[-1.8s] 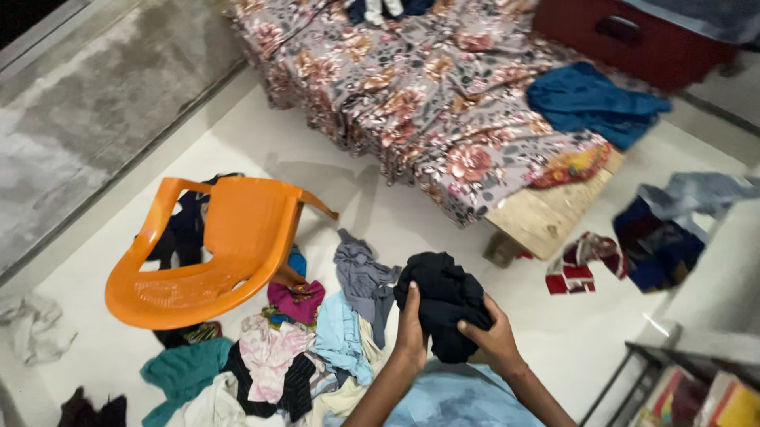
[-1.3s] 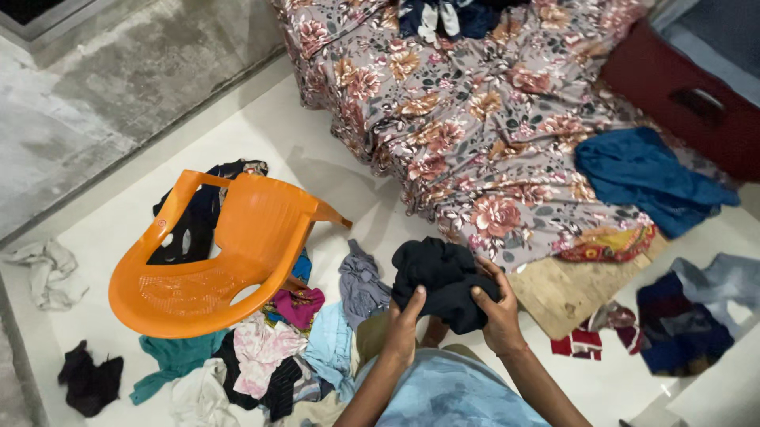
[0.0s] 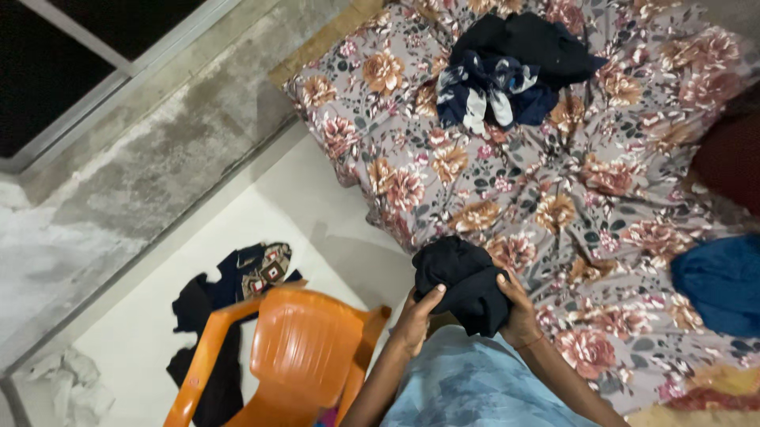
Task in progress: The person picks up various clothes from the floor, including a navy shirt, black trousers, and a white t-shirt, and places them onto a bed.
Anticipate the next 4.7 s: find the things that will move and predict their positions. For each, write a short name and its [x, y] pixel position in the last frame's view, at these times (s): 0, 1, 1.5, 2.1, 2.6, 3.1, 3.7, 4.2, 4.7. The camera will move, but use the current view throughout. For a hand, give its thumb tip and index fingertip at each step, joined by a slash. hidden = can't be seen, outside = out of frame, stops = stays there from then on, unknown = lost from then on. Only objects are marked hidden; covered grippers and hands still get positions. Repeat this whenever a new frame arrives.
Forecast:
black garment: [461, 282] [456, 174] [504, 77] [488, 47] [488, 47] [488, 47] [488, 47] hidden hidden
left hand: [441, 289]/[442, 275] [439, 114]/[449, 125] [458, 6]/[464, 11] [437, 106]/[448, 109] [466, 196]/[486, 194] [495, 308]/[520, 313] [589, 424]/outside outside outside
right hand: [501, 277]/[485, 257] [490, 114]/[485, 114] [513, 40]/[542, 41] [443, 104]/[460, 99] [468, 208]/[492, 205] [494, 319]/[523, 325] outside outside outside

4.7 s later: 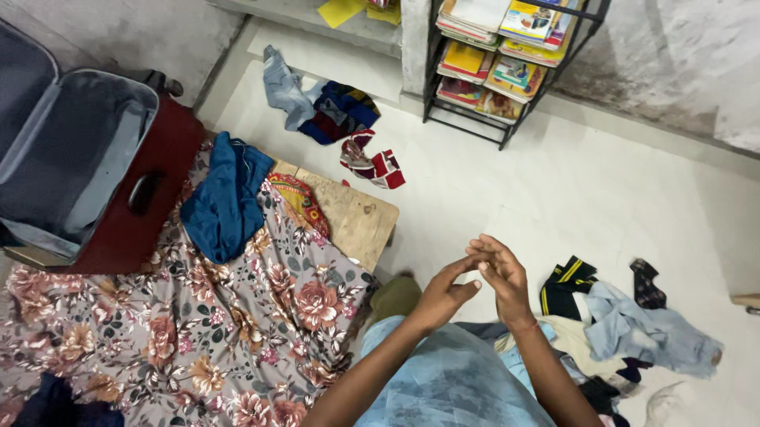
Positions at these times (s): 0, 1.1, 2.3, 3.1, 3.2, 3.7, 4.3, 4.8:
red, beige and purple patchwork cloth: [370, 161] [370, 161] [370, 161] [363, 156] [366, 158] [363, 160] [361, 141] [342, 105]
left hand: [478, 282]/[481, 253] [427, 72]/[417, 63] [358, 102]/[351, 105] [367, 167]/[368, 178] [370, 169]/[370, 182] [361, 159]/[362, 162] [355, 140]/[358, 150] [337, 102]/[337, 106]
right hand: [480, 264]/[481, 237] [430, 75]/[416, 60] [358, 95]/[351, 98] [358, 148]/[351, 140] [359, 148]/[346, 139] [368, 156]/[362, 154] [370, 136]/[363, 131] [359, 100]/[351, 98]

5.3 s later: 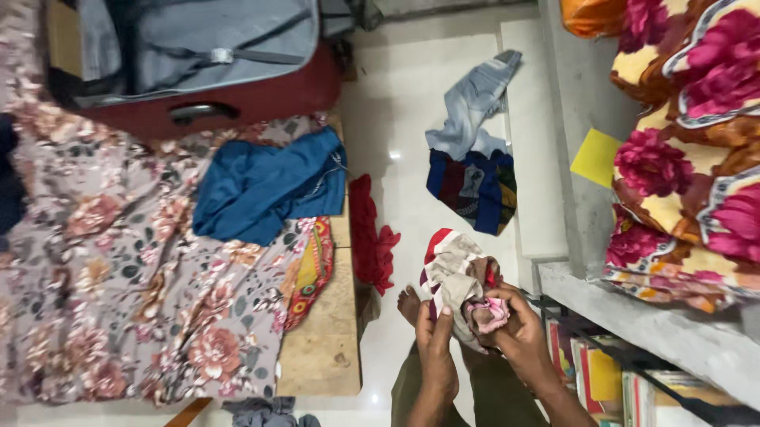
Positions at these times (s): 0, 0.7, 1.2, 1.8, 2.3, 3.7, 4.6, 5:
red, beige and purple patchwork cloth: [461, 286] outside outside outside outside outside outside outside
left hand: [447, 311]/[448, 298] outside outside outside outside outside outside outside
right hand: [487, 330]/[488, 299] outside outside outside outside outside outside outside

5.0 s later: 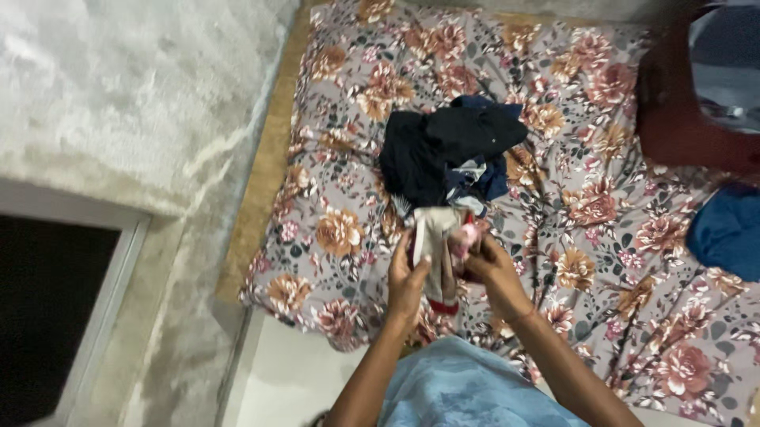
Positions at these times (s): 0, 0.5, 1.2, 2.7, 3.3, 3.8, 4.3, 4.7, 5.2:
red, beige and purple patchwork cloth: [444, 253] [421, 143] [422, 162] stops
left hand: [432, 256]/[414, 225] [411, 195]/[415, 180] [554, 331]/[568, 325] outside outside outside outside outside outside
right hand: [467, 257]/[462, 236] [447, 232]/[460, 205] [536, 364]/[551, 342] outside outside outside outside outside outside

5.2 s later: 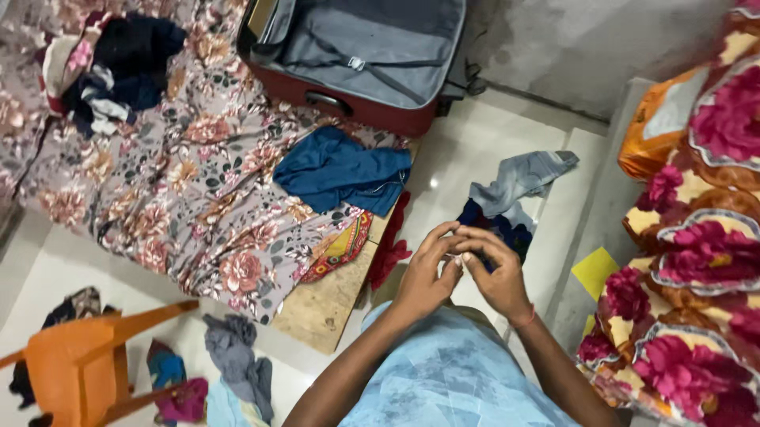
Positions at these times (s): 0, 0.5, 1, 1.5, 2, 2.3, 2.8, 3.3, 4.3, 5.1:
teal blue shorts: [340, 171] [340, 171] [340, 171] [336, 169] [344, 183] [349, 180] [364, 181] [375, 254] outside [140, 405]
left hand: [456, 263]/[461, 238] [404, 204]/[405, 183] [365, 194]/[353, 184] [339, 189]/[304, 194] [356, 185]/[359, 194] [352, 185]/[356, 193] [363, 190]/[360, 195] [350, 270]/[348, 256] outside outside
right hand: [465, 254]/[458, 247] [416, 198]/[407, 189] [369, 166]/[360, 157] [359, 175]/[364, 138] [366, 190]/[365, 182] [364, 193]/[363, 187] [381, 206]/[384, 198] [391, 290]/[380, 280] outside outside

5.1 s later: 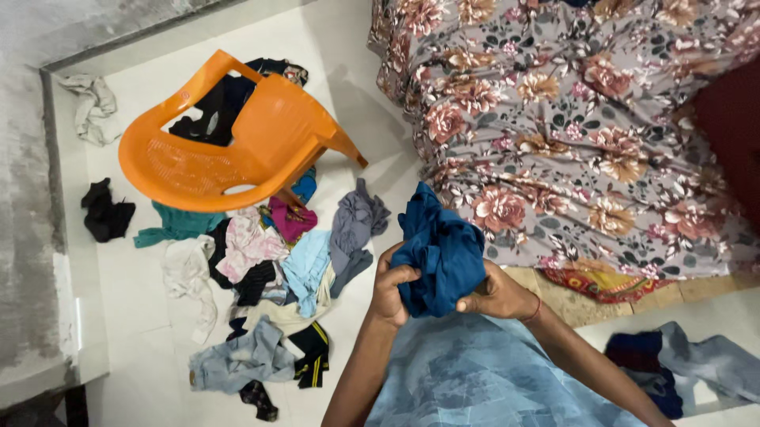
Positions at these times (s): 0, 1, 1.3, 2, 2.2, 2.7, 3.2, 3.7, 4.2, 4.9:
teal blue shorts: [438, 254] [372, 122] [385, 88] [456, 36] [471, 29] outside outside outside outside hidden
left hand: [414, 275]/[427, 249] [308, 41]/[324, 27] outside outside outside outside outside outside outside outside
right hand: [459, 307]/[443, 273] [322, 73]/[323, 61] [345, 24]/[348, 14] outside outside outside outside outside outside outside

